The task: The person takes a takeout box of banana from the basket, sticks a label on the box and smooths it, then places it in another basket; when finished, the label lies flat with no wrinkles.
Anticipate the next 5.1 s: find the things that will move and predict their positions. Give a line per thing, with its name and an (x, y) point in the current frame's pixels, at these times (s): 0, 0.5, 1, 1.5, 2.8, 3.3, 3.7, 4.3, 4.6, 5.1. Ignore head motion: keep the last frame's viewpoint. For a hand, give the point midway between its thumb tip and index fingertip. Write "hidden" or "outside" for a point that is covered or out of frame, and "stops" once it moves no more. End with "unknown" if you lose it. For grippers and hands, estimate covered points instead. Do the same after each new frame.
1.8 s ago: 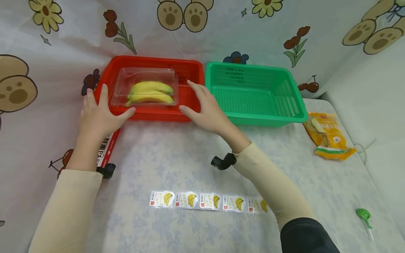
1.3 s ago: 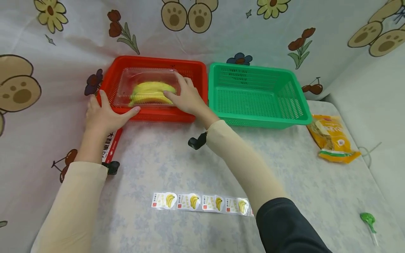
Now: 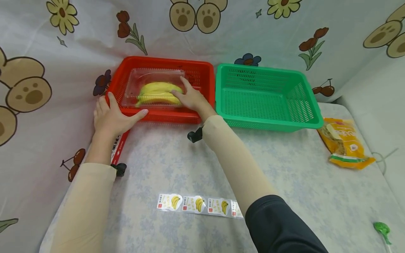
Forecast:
clear plastic box of bananas: (154, 89) (155, 89) (156, 88) (159, 82) (166, 70) (182, 79) (199, 90) (216, 102) (222, 106) (227, 115)
right hand: (178, 83) (178, 84) (178, 81) (182, 74) (199, 62) (222, 73) (242, 85) (259, 100) (266, 106) (270, 115)

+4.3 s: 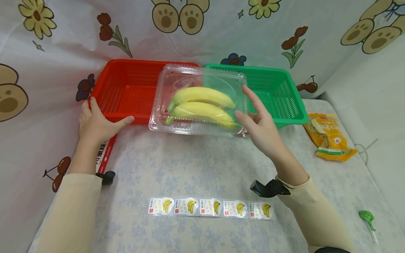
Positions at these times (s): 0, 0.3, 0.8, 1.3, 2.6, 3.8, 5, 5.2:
clear plastic box of bananas: (201, 102) (207, 106) (212, 114) (213, 126) (212, 154) stops
left hand: (112, 105) (112, 92) (172, 112) (183, 126) (184, 158) (189, 157) (189, 156) (184, 158)
right hand: (243, 98) (250, 104) (254, 113) (254, 126) (251, 156) stops

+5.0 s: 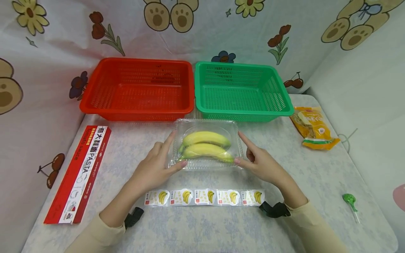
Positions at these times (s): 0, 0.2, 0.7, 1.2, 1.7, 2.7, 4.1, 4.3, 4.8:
strip of banana labels: (206, 197) (206, 197) (206, 197) (206, 197) (206, 194) (182, 206) (180, 210) stops
white banana sticker label: (252, 197) (252, 197) (252, 197) (252, 197) (248, 197) (225, 191) (220, 190) (219, 191) (219, 185)
left hand: (183, 148) (178, 149) (185, 165) (212, 185) (218, 193) (218, 188) (217, 186) (216, 185) (214, 182)
right hand: (239, 146) (240, 148) (249, 156) (255, 186) (249, 198) (229, 186) (222, 186) (220, 188) (223, 182)

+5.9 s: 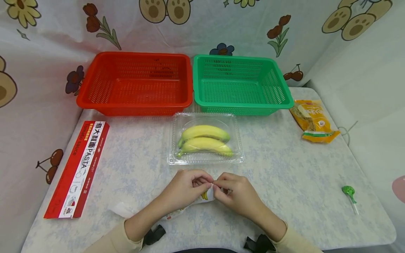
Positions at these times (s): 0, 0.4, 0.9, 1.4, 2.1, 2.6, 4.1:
strip of banana labels: (180, 210) (180, 210) (180, 211) (180, 211) (177, 213) (178, 215) (188, 198)
white banana sticker label: (213, 180) (213, 177) (212, 173) (215, 186) (216, 199) (220, 198) (218, 175)
left hand: (215, 186) (216, 186) (216, 184) (212, 186) (217, 197) (214, 204) (212, 171)
right hand: (216, 188) (215, 186) (215, 184) (215, 182) (217, 195) (224, 194) (224, 173)

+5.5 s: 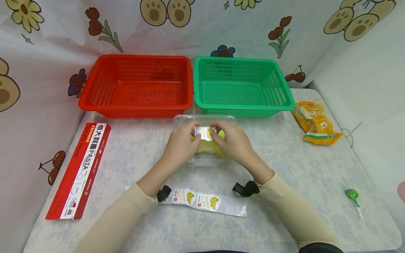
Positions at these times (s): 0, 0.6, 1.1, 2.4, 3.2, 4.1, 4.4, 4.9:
left hand: (203, 130) (203, 130) (202, 130) (199, 134) (199, 132) (199, 134) (195, 133) (186, 135)
right hand: (213, 130) (213, 131) (214, 131) (213, 136) (213, 135) (216, 137) (221, 136) (248, 126)

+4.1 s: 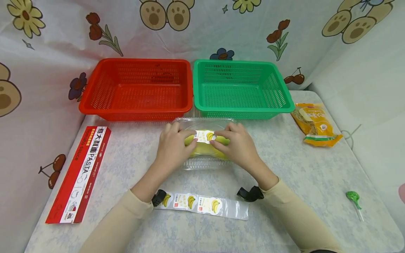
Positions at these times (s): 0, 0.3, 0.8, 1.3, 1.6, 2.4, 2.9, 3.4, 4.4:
clear plastic box of bananas: (205, 144) (205, 144) (205, 144) (205, 144) (205, 144) (206, 143) (206, 146) (203, 150) (209, 118)
white banana sticker label: (205, 136) (205, 137) (205, 137) (205, 137) (205, 137) (205, 137) (204, 139) (200, 142) (206, 109)
left hand: (198, 137) (195, 136) (186, 138) (182, 140) (182, 140) (181, 140) (180, 142) (173, 146) (170, 114)
right hand: (216, 140) (220, 138) (247, 128) (283, 111) (292, 103) (291, 94) (290, 97) (291, 98) (293, 102)

